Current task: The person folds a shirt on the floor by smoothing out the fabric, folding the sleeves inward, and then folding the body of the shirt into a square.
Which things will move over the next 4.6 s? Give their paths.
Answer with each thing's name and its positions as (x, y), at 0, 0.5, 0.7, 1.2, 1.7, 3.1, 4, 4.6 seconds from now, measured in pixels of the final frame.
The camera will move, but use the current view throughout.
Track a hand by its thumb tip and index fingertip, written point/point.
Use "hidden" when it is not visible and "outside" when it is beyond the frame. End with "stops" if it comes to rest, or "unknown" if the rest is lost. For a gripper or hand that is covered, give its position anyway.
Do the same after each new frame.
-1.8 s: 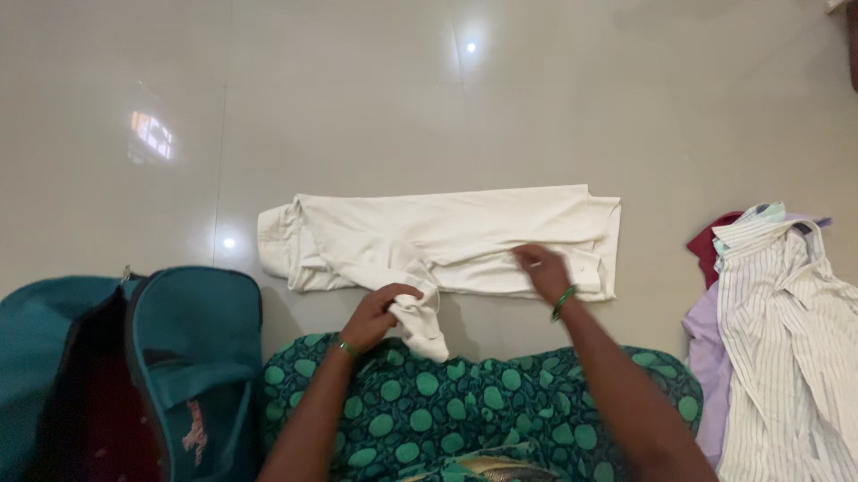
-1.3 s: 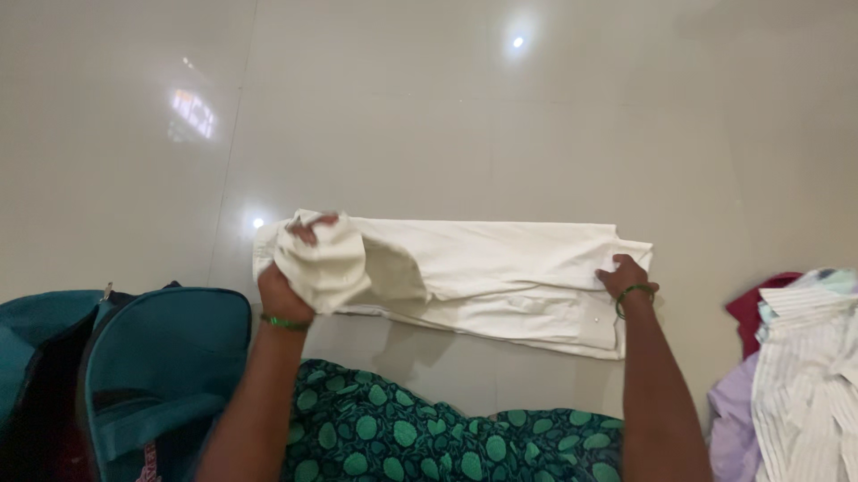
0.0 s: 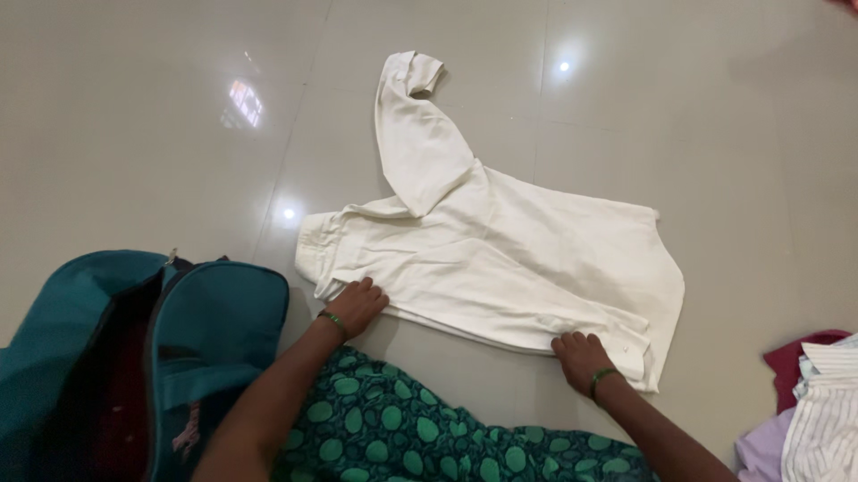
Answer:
left hand: (370, 311)/(379, 303) (377, 313)/(377, 308) (387, 288)/(385, 271) (394, 291)/(387, 284) (381, 300)/(373, 286) (340, 329)/(341, 317) (353, 241)/(357, 219) (335, 196)/(327, 183)
right hand: (569, 360)/(559, 350) (594, 340)/(591, 330) (611, 329)/(615, 304) (616, 337)/(624, 318) (638, 339)/(648, 344) (640, 376)/(651, 373) (696, 254)/(712, 249) (697, 226)/(714, 221)

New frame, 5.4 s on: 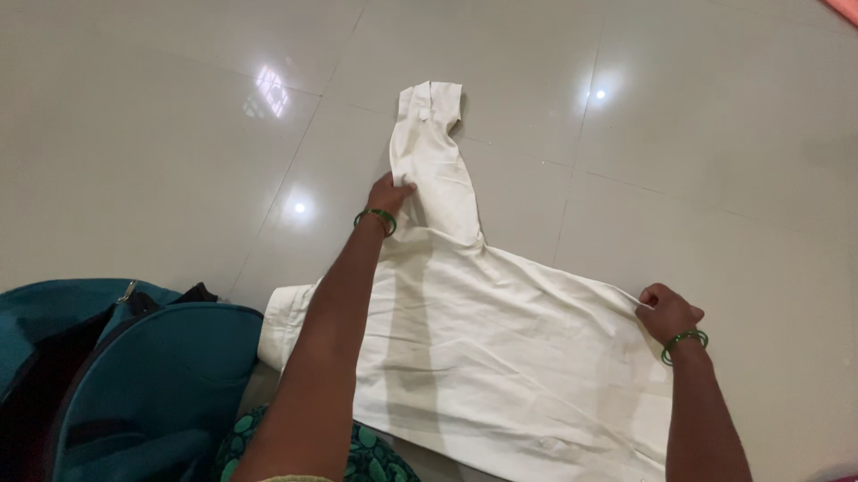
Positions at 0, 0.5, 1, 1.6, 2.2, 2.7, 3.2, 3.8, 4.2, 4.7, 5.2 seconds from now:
white long-sleeved shirt: (469, 348) (499, 397) (495, 396) (465, 389) (460, 387) (464, 385) (469, 385) (474, 387) (477, 384) (476, 384) (483, 388)
left hand: (414, 188)/(410, 183) (348, 322)/(360, 307) (332, 342)/(332, 335) (335, 290)/(331, 286) (330, 286)/(328, 286) (324, 272)/(328, 290) (328, 272)/(331, 278) (329, 272)/(323, 271) (332, 268)/(318, 255) (338, 274)/(318, 243) (328, 277)/(319, 250)
right hand: (640, 313)/(639, 302) (672, 417)/(664, 406) (670, 429)/(668, 419) (678, 399)/(681, 392) (674, 353)/(677, 366) (692, 351)/(688, 372) (696, 356)/(694, 369) (698, 360)/(694, 373) (694, 365)/(701, 375) (683, 362)/(692, 374) (673, 372)/(696, 383)

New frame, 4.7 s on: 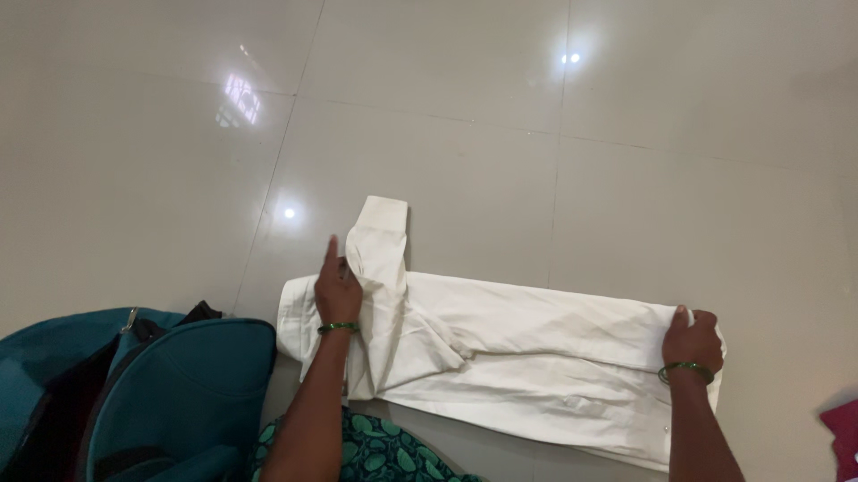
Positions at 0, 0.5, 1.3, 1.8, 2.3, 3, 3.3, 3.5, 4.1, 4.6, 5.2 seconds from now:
white long-sleeved shirt: (493, 353) (501, 356) (498, 352) (503, 357) (506, 352) (476, 389) (477, 391) (485, 375) (500, 397) (501, 388) (502, 399)
left hand: (351, 266)/(328, 239) (342, 270)/(331, 245) (444, 329)/(444, 295) (443, 335)/(440, 298) (398, 307)/(396, 294) (424, 345)/(430, 336) (484, 425)/(493, 412) (485, 450)/(488, 434) (395, 392)/(410, 362) (415, 381)/(436, 356) (370, 351)/(377, 349)
right hand: (684, 311)/(694, 321) (676, 321)/(698, 328) (610, 320)/(648, 299) (636, 323)/(671, 301) (484, 241)/(499, 222) (410, 286)/(399, 283) (576, 411)/(554, 409) (638, 431)/(615, 419) outside/(613, 445) outside outside

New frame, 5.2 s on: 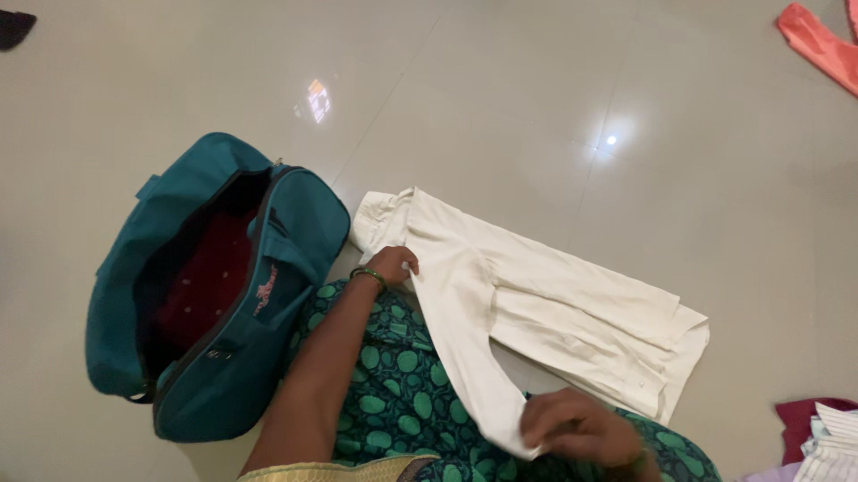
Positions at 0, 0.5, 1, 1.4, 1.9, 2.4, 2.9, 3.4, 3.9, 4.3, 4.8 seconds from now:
white long-sleeved shirt: (523, 301) (506, 304) (505, 303) (506, 308) (508, 305) (504, 309) (514, 305) (512, 313) stops
left hand: (407, 274)/(414, 274) (415, 246)/(421, 234) (410, 239)/(417, 225) (431, 222)/(434, 206) (436, 215)/(438, 195) (488, 275)/(490, 250) (414, 219)/(407, 201) (410, 230)/(409, 223) (412, 218)/(407, 221) (419, 218)/(406, 225) (506, 286)/(506, 268)
right hand: (549, 447)/(537, 443) (655, 306)/(659, 295) (633, 331)/(634, 325) (639, 330)/(641, 328) (640, 325)/(647, 321) (639, 325)/(648, 317) (615, 320)/(611, 314) (609, 328)/(606, 322) (603, 328)/(606, 324) stops

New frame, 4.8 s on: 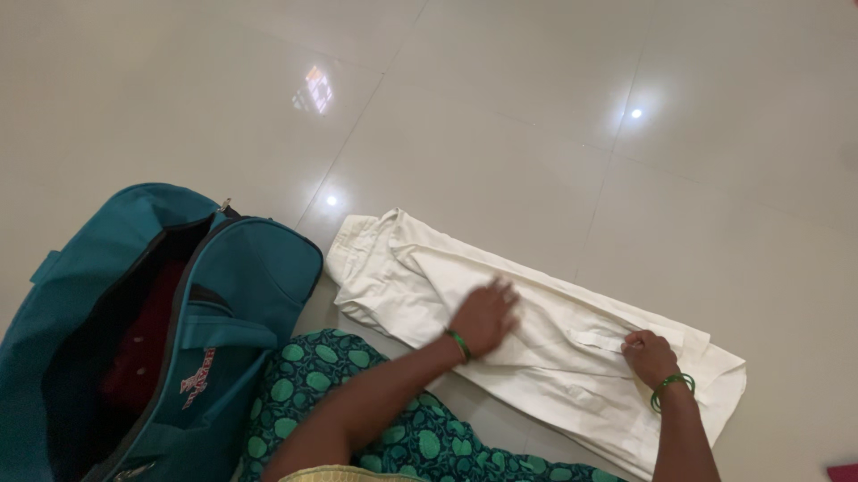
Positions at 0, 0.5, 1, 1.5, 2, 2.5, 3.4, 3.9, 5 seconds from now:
left hand: (509, 315)/(509, 291) (432, 256)/(425, 228) (411, 245)/(419, 241) (413, 243)/(417, 238) (417, 242)/(420, 240) (424, 234)/(425, 231) (514, 314)/(514, 281) (486, 286)/(479, 252) (464, 284)/(465, 251)
right hand: (620, 344)/(627, 340) (619, 347)/(626, 343) (624, 347)/(624, 344) (676, 344)/(675, 340) (660, 341)/(665, 325) (666, 342)/(676, 341) (595, 326)/(609, 304) (577, 325)/(598, 299) (474, 326)/(482, 291)

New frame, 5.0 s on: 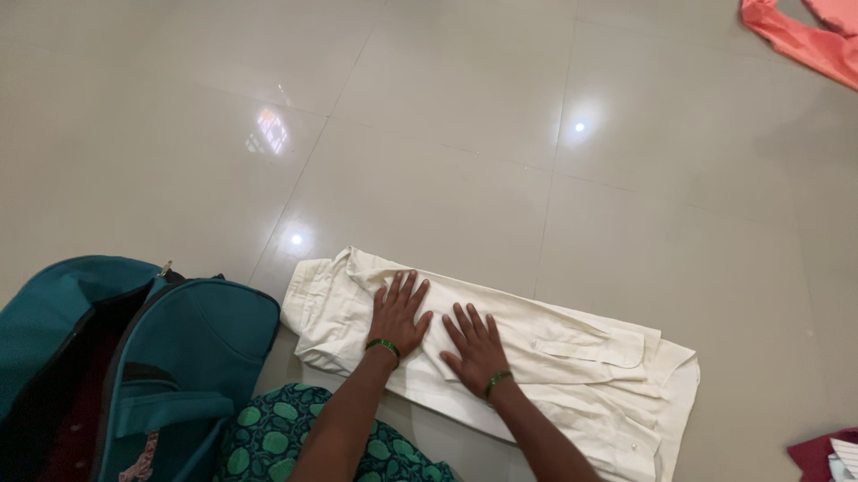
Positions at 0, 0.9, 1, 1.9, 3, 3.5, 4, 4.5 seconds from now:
white long-sleeved shirt: (488, 361) (486, 361) (489, 360) (488, 353) (474, 339) stops
left hand: (429, 313)/(425, 280) (456, 332)/(449, 298) (440, 332)/(432, 295) (441, 329)/(431, 288) (452, 363)/(456, 362) (458, 355)/(463, 336) (451, 347)/(447, 311) (450, 342)/(447, 308)
right hand: (443, 354)/(447, 317) (473, 386)/(479, 341) (475, 384)/(480, 339) (496, 318)/(505, 290) (628, 354)/(631, 355) (634, 338)/(642, 328) (558, 328)/(581, 302) (619, 345)/(631, 349)

